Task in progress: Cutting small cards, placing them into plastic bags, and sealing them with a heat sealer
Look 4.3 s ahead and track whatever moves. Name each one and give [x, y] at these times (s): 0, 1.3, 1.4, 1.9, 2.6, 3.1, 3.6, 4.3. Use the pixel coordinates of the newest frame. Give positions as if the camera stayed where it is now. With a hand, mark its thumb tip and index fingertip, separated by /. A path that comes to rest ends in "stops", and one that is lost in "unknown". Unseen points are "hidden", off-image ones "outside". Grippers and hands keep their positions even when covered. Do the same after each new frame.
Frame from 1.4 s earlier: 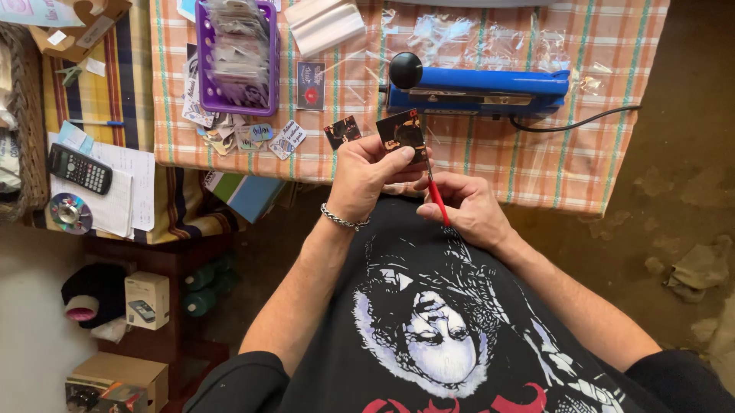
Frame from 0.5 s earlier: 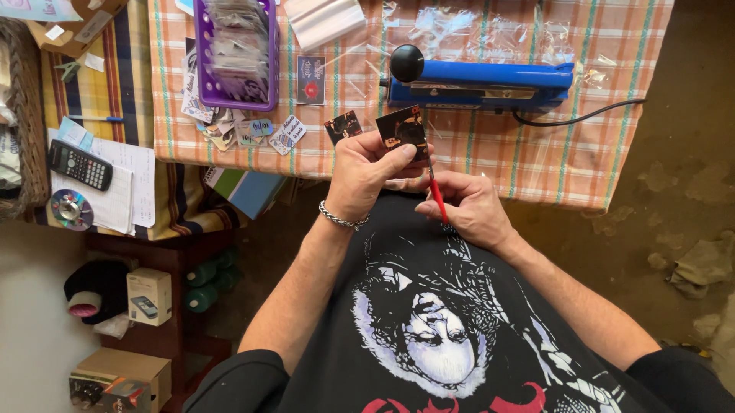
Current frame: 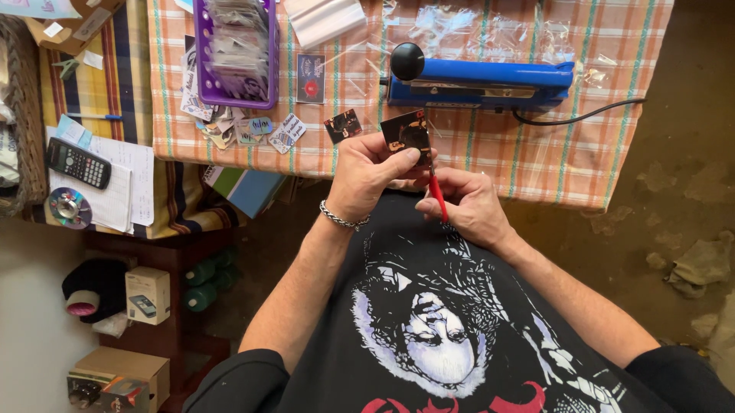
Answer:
red-handled scissors: [434, 184] [437, 175] [438, 174] [434, 167] [430, 171] [430, 171] [446, 161] [427, 178]
black and orange picture card: [405, 137] [414, 139] [414, 142] [410, 150] [403, 143] [405, 144] [394, 140] [387, 145]
left hand: [422, 149]/[421, 149] [441, 135]/[434, 147] [441, 138]/[434, 147] [428, 143]/[423, 147] [417, 134]/[413, 140] [421, 136]/[420, 140] [416, 140]/[404, 147] [411, 147]/[402, 151]
right hand: [415, 205]/[416, 189] [417, 193]/[422, 188] [419, 191]/[423, 186] [416, 189]/[419, 181] [416, 194]/[415, 175] [412, 191]/[412, 175] [427, 178]/[427, 158] [415, 204]/[412, 183]

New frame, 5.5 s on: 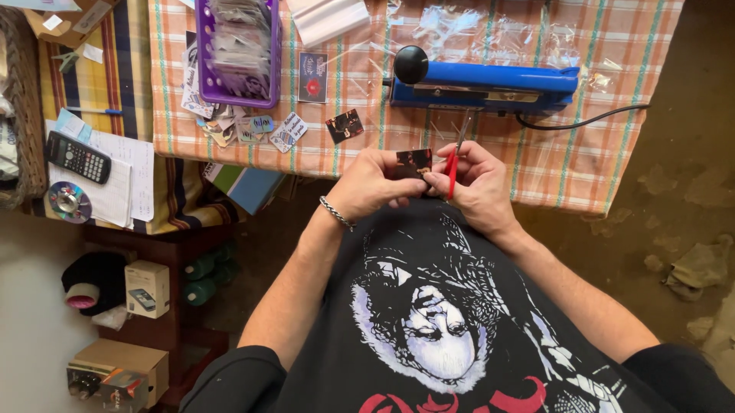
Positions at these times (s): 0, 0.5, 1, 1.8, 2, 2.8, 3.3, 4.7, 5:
red-handled scissors: [454, 159] [444, 167] [427, 189] [428, 189] [427, 188] [428, 185] [425, 185] [489, 142] [483, 136]
black and orange picture card: [413, 165] [407, 171] [396, 164] [397, 166] [397, 165] [385, 152] [387, 156] [321, 135] [315, 133]
left hand: [430, 190]/[423, 182] [416, 159]/[414, 162] [414, 159]/[410, 160] [416, 160]/[411, 161] [414, 159]/[409, 161] [404, 147]/[396, 154] [409, 155]/[399, 159] [323, 144]/[322, 146] [323, 142]/[319, 142]
right hand: [428, 177]/[439, 154] [420, 187]/[429, 165] [414, 217]/[410, 192] [416, 215]/[412, 191] [415, 215]/[411, 191] [413, 211]/[410, 190] [412, 211]/[408, 190] [471, 157]/[484, 150] [356, 133]/[355, 104]

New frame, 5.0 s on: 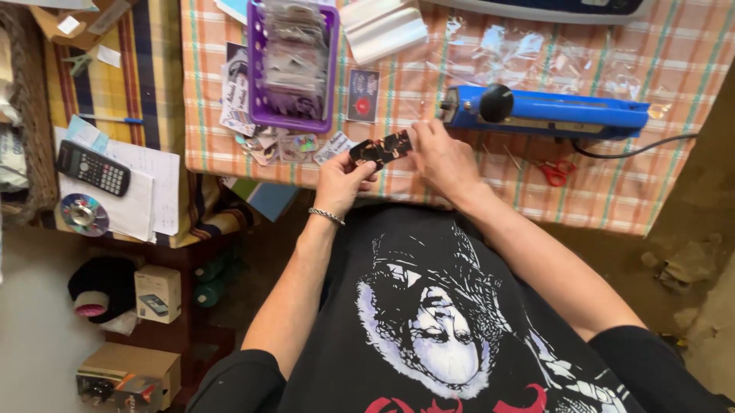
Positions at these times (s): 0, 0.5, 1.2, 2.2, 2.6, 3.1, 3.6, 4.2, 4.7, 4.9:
black and orange picture card: [367, 155] [406, 156] [440, 98] [585, 186] [552, 170] [547, 166] [548, 151] [623, 199] [625, 195] [617, 186]
small clear plastic bag: [411, 115] [428, 154] [489, 175] [572, 230] [538, 220] [552, 213] [564, 213] [588, 232] [584, 226] [593, 226]
left hand: [376, 165]/[370, 164] [412, 168]/[417, 145] [440, 117]/[444, 107] [598, 206]/[605, 181] [562, 195]/[569, 163] [549, 193]/[564, 146] [557, 174]/[565, 122] [640, 217]/[667, 166] [644, 215]/[675, 169] [631, 200]/[675, 161]
right hand: [409, 155]/[411, 128] [425, 138]/[431, 140] [494, 159]/[514, 146] [586, 227]/[605, 211] [548, 221]/[569, 198] [563, 206]/[584, 185] [588, 197]/[611, 176] [608, 247]/[652, 218] [604, 228]/[641, 210] [630, 223]/[652, 211]

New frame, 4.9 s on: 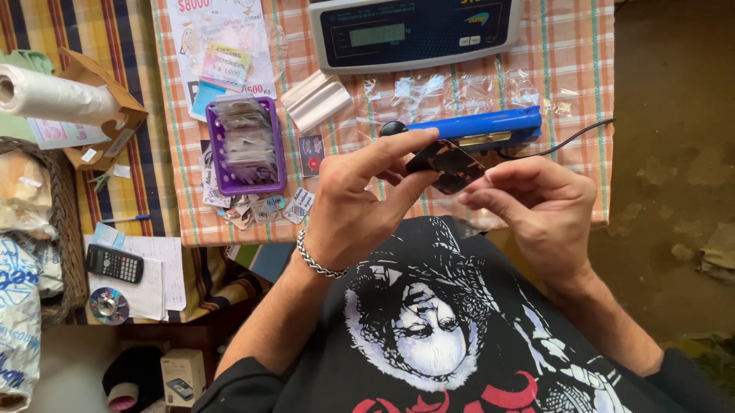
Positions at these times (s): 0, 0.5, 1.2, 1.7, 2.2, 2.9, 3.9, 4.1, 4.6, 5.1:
black and orange picture card: [447, 166] [446, 167] [448, 194] [425, 184] [410, 190] [323, 217] [275, 214] stops
black and orange picture card: [338, 192] [338, 192] [338, 192] [338, 192] [338, 192] [338, 192] [358, 193] [360, 192] [420, 221] [412, 213]
small clear plastic bag: [471, 208] [464, 195] [454, 196] [439, 184] [423, 189] [328, 217] [275, 214] stops
small clear plastic scrap: hidden hidden hidden hidden hidden hidden hidden hidden [354, 148] [357, 199]
left hand: [432, 172]/[432, 135] [425, 158]/[429, 131] [441, 165]/[441, 136] [418, 188]/[415, 190] [399, 196]/[399, 195] [316, 213]/[316, 207] [350, 204]/[341, 199] [360, 205]/[353, 214] [369, 159]/[351, 135] [353, 192]/[356, 192]
right hand: [473, 194]/[487, 180] [462, 187]/[476, 168] [444, 177]/[455, 153] [459, 185]/[463, 146] [500, 148]/[468, 139] [439, 176]/[441, 171] [407, 250]/[408, 240] [393, 232]/[395, 220] [412, 216]/[418, 213] [413, 211]/[413, 204]

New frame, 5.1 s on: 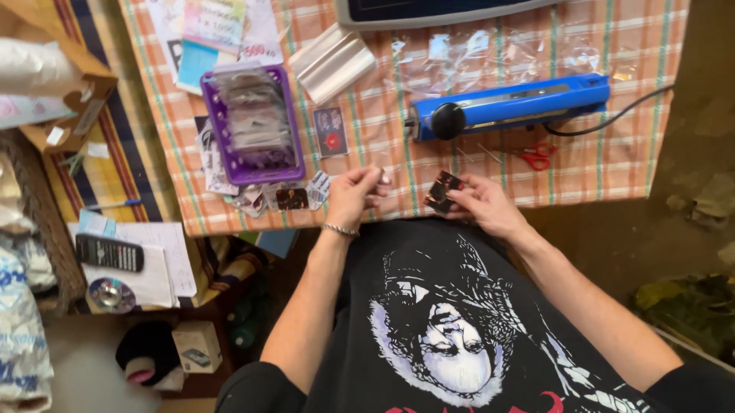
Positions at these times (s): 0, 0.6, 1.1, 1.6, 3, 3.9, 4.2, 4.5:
black and orange picture card: [443, 192] [402, 184] [420, 186] [452, 202] [474, 202] [445, 208] [436, 208] [442, 211]
gray card with red emblem: [331, 132] [331, 132] [331, 132] [331, 132] [331, 132] [328, 125] [359, 174] [382, 170]
small clear plastic scrap: [384, 179] [398, 197] [379, 196] [399, 74] hidden hidden hidden hidden
left hand: [380, 171]/[382, 170] [398, 203]/[392, 202] [379, 183]/[375, 184] [403, 83]/[402, 84] [431, 51]/[432, 41] [334, 154]/[334, 140] [348, 181]/[341, 183] [372, 184]/[375, 184]
right hand: [451, 193]/[448, 184] [409, 191]/[399, 175] [418, 191]/[413, 176] [456, 205]/[453, 186] [479, 201]/[474, 188] [450, 208]/[444, 193] [443, 208]/[438, 200] [441, 211]/[434, 203]

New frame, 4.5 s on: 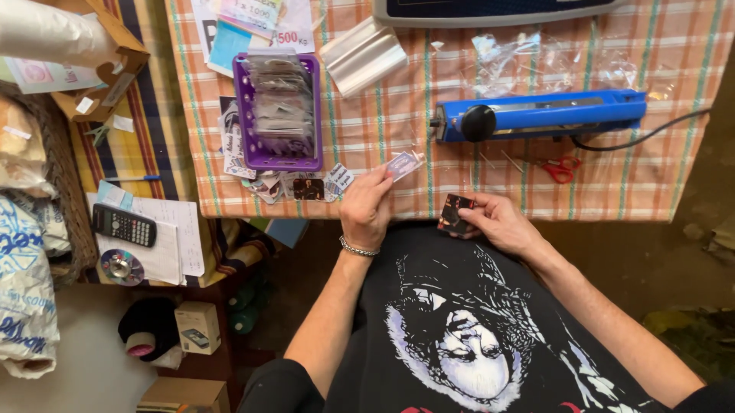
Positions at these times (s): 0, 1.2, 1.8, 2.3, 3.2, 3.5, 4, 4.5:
black and orange picture card: [457, 215] [543, 236] [574, 202] [688, 244] [541, 216] [448, 185] [416, 164] [416, 164]
gray card with red emblem: [402, 166] [383, 183] stops
large clear plastic bag: hidden hidden [620, 189] [673, 213] [586, 206] [564, 196] [556, 230] [482, 227]
left hand: [391, 179]/[394, 179] [408, 98]/[412, 99] [416, 130]/[404, 126] [517, 220]/[512, 203] [538, 227]/[523, 227] [454, 192]/[441, 193] [502, 206]/[574, 213] [411, 189]/[416, 197]
right hand: [457, 214]/[450, 205] [541, 233]/[538, 231] [577, 200]/[585, 199] [688, 236]/[695, 236] [634, 223]/[665, 219] [614, 202]/[610, 190] [579, 211]/[561, 196] [555, 230]/[550, 223]

